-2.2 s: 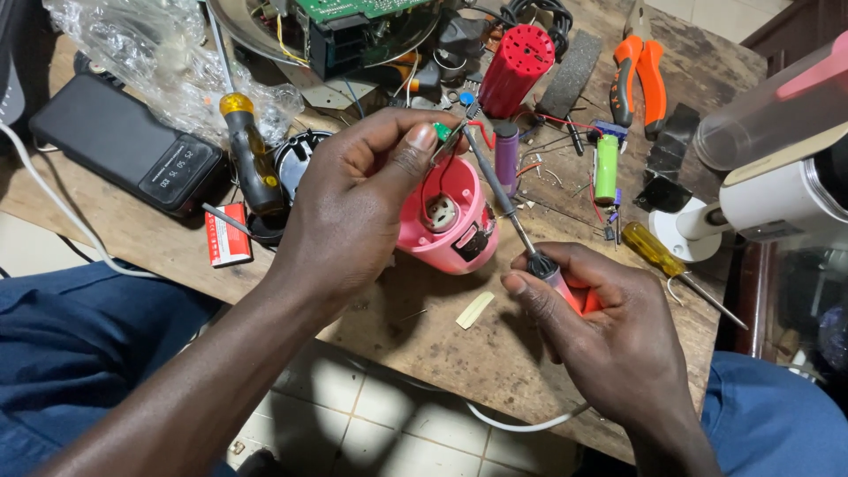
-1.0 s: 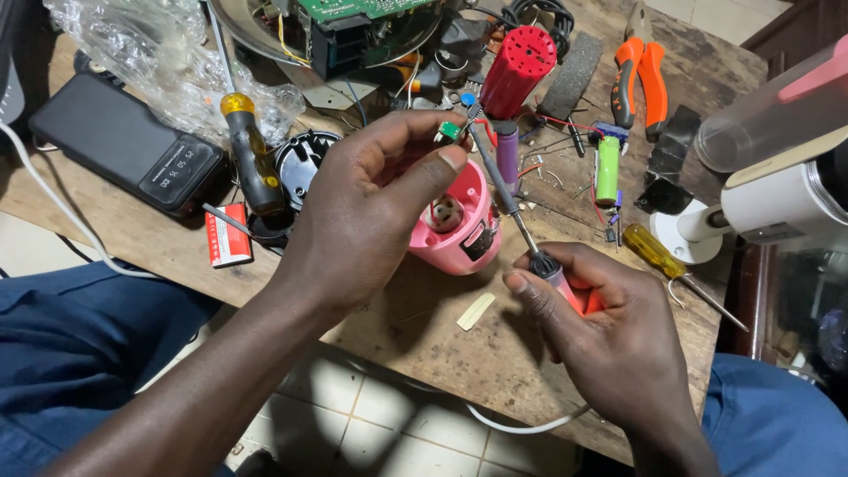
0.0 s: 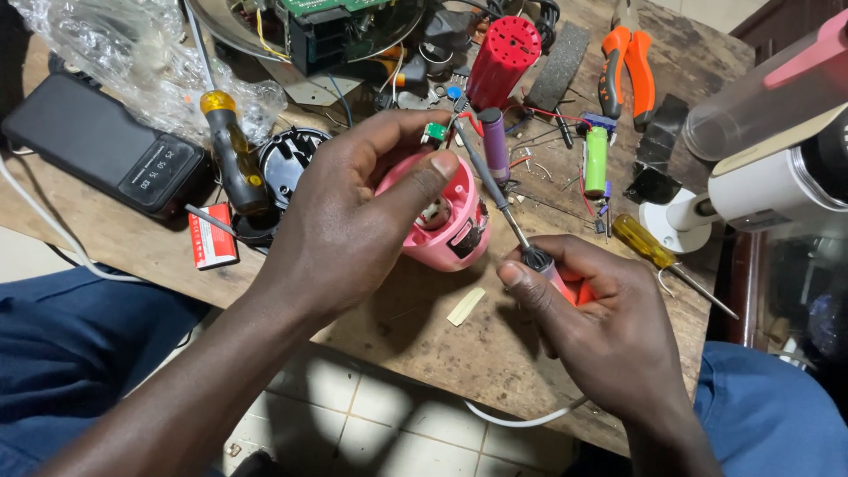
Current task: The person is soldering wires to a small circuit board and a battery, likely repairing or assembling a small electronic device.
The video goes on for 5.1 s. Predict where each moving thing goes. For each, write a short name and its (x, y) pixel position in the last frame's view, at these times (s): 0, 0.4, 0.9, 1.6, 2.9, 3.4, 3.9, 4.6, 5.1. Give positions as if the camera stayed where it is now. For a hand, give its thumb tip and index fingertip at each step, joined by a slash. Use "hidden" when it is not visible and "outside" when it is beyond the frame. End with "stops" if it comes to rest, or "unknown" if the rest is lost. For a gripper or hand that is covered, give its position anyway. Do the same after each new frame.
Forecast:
left hand: (451, 160)/(462, 117) (460, 166)/(459, 116) (449, 155)/(456, 108) (438, 144)/(458, 127) (459, 171)/(462, 116) stops
right hand: (504, 273)/(508, 270) (500, 275)/(503, 266) (503, 269)/(508, 264) (509, 270)/(510, 265) (515, 284)/(507, 291) (513, 285)/(508, 267) (512, 282)/(512, 299) (514, 282)/(506, 287) (510, 286)/(508, 282)

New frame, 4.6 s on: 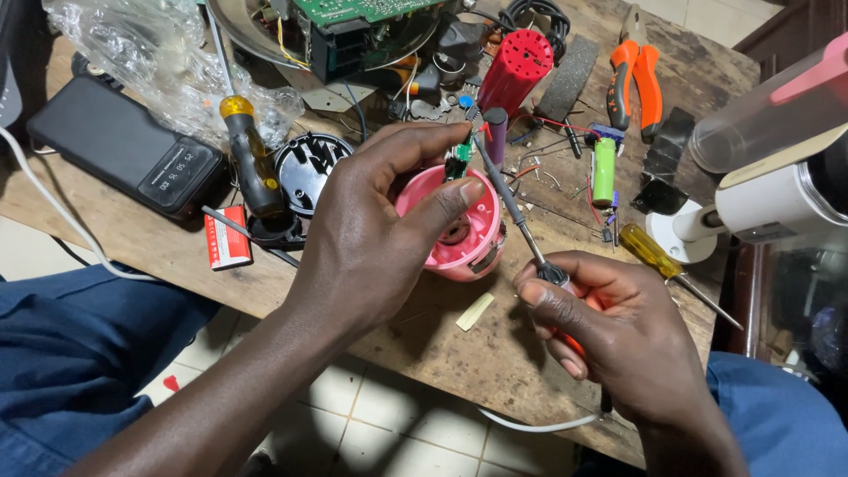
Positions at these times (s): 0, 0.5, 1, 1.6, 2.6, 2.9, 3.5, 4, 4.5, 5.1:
small green circuit board: (461, 154) (459, 154) (459, 154) (458, 153) (460, 155) (459, 155) (457, 149) (456, 141) (451, 139) (443, 136)
left hand: (475, 183)/(475, 129) (475, 183)/(473, 129) (474, 182)/(472, 128) (477, 188)/(461, 116) (474, 185)/(469, 139) (470, 184)/(470, 138) (464, 182)/(472, 134) (460, 169)/(472, 136) (451, 165)/(460, 117) (440, 154)/(444, 124)
right hand: (523, 288)/(515, 293) (519, 292)/(517, 289) (517, 291)/(518, 286) (516, 290)/(523, 285) (520, 291)/(517, 290) (516, 291)/(524, 275) (524, 282)/(541, 260) (524, 280)/(535, 270) (522, 281)/(536, 267) (518, 282)/(523, 280)

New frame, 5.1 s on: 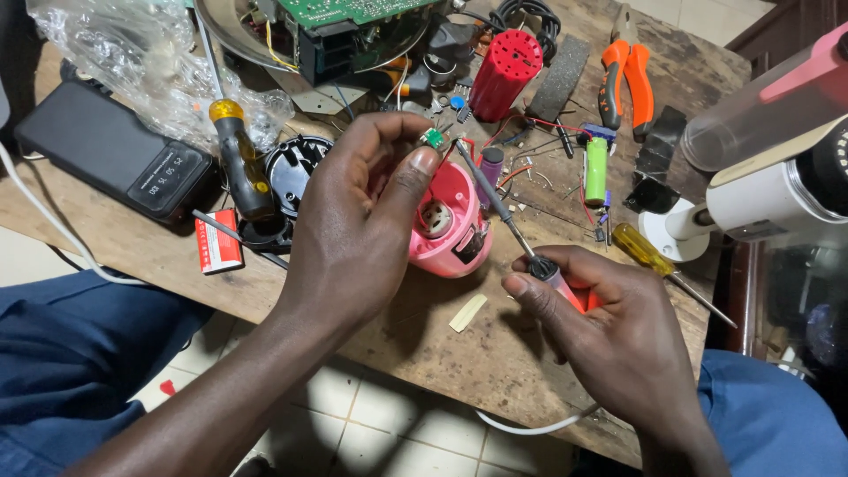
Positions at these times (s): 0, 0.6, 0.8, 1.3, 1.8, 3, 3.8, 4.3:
soldering iron with orange handle: (541, 266) (543, 272) (548, 272) (547, 270) (548, 270) (587, 227) (599, 230) (600, 231)
small green circuit board: (432, 138) (443, 146) (446, 151) (449, 149) (448, 146) (489, 169) (483, 191) (476, 185)
pink plastic motor housing: (447, 225) (448, 228) (448, 229) (454, 227) (453, 228) (465, 261) (405, 215) (405, 215)
purple cylindrical battery: (489, 174) (489, 174) (489, 174) (489, 174) (489, 174) (489, 174) (550, 258) (553, 258)
left hand: (430, 156)/(434, 126) (450, 174)/(465, 121) (460, 189)/(469, 127) (464, 186)/(465, 125) (462, 175)/(474, 138) (478, 187)/(511, 184) (480, 178)/(495, 148) (537, 278)/(467, 139)
right hand: (511, 283)/(516, 281) (532, 282)/(503, 289) (532, 282)/(505, 287) (525, 283)/(509, 288) (525, 282)/(517, 299) (528, 252)/(552, 224) (554, 230)/(568, 247) (554, 230)/(566, 249)

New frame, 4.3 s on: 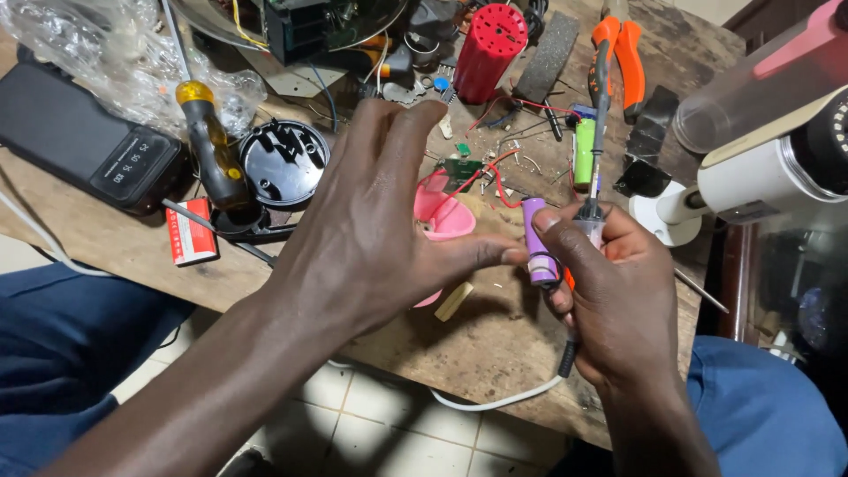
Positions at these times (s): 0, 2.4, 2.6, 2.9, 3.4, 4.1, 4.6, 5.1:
soldering iron with orange handle: (590, 213) (587, 212) (574, 213) (563, 210) (566, 206) (535, 260) (528, 255) (526, 253)
small green circuit board: (462, 171) (462, 171) (462, 171) (463, 163) (463, 151) (432, 123) (439, 130) (439, 129)
purple cylindrical battery: (539, 241) (510, 243) (502, 246) (502, 244) (505, 230) (466, 184) stops
right hand: (542, 213)/(555, 232) (534, 220)/(551, 229) (519, 223)/(539, 233) (508, 225)/(529, 228) (518, 215)/(535, 217) (505, 273)/(508, 314) (499, 267)/(514, 314) (497, 270)/(504, 286)

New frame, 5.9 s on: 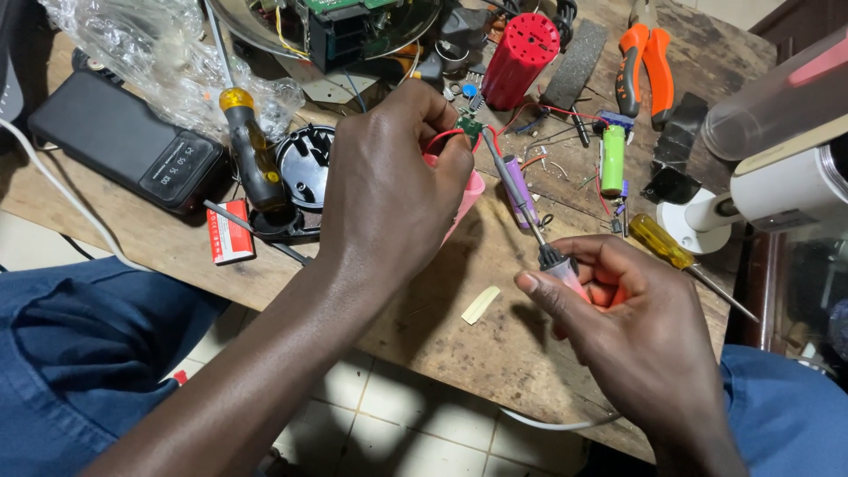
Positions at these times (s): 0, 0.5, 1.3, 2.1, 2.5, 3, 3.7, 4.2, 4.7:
left hand: (456, 142)/(445, 140) (449, 131)/(441, 128) (443, 130)/(437, 127) (449, 132)/(440, 134) (447, 134)/(436, 133) (453, 144)/(452, 141) stops
right hand: (522, 284)/(539, 257) (536, 282)/(540, 263) (561, 267)/(570, 255) (549, 266)/(569, 252) (547, 266)/(567, 254) (549, 270)/(567, 261) (540, 268)/(555, 263) (539, 268)/(555, 265) (547, 265)/(570, 255)

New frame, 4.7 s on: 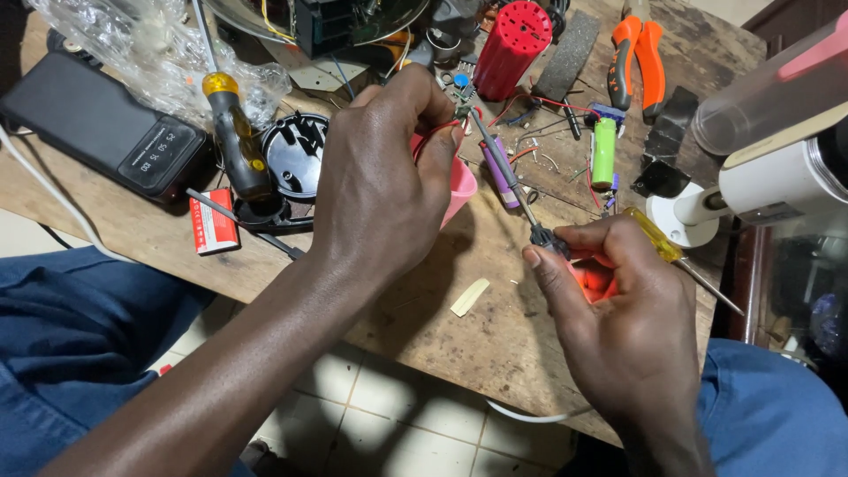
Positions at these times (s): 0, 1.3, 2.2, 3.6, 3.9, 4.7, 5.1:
soldering iron with orange handle: (543, 237) (529, 243) (523, 244) (534, 240) stops
small green circuit board: (462, 113) (461, 113) (459, 110) (448, 107) stops
left hand: (447, 132)/(442, 135) (444, 134)/(445, 135) (445, 131)/(446, 132) (433, 119)/(424, 124) (435, 120)/(423, 127) (430, 114)/(421, 121) (431, 114)/(421, 119)
right hand: (537, 257)/(560, 247) (522, 260)/(538, 255) (512, 261)/(532, 261) (524, 258)/(542, 251) (525, 257)/(544, 250) (526, 255)/(549, 249) (527, 255)/(552, 248)

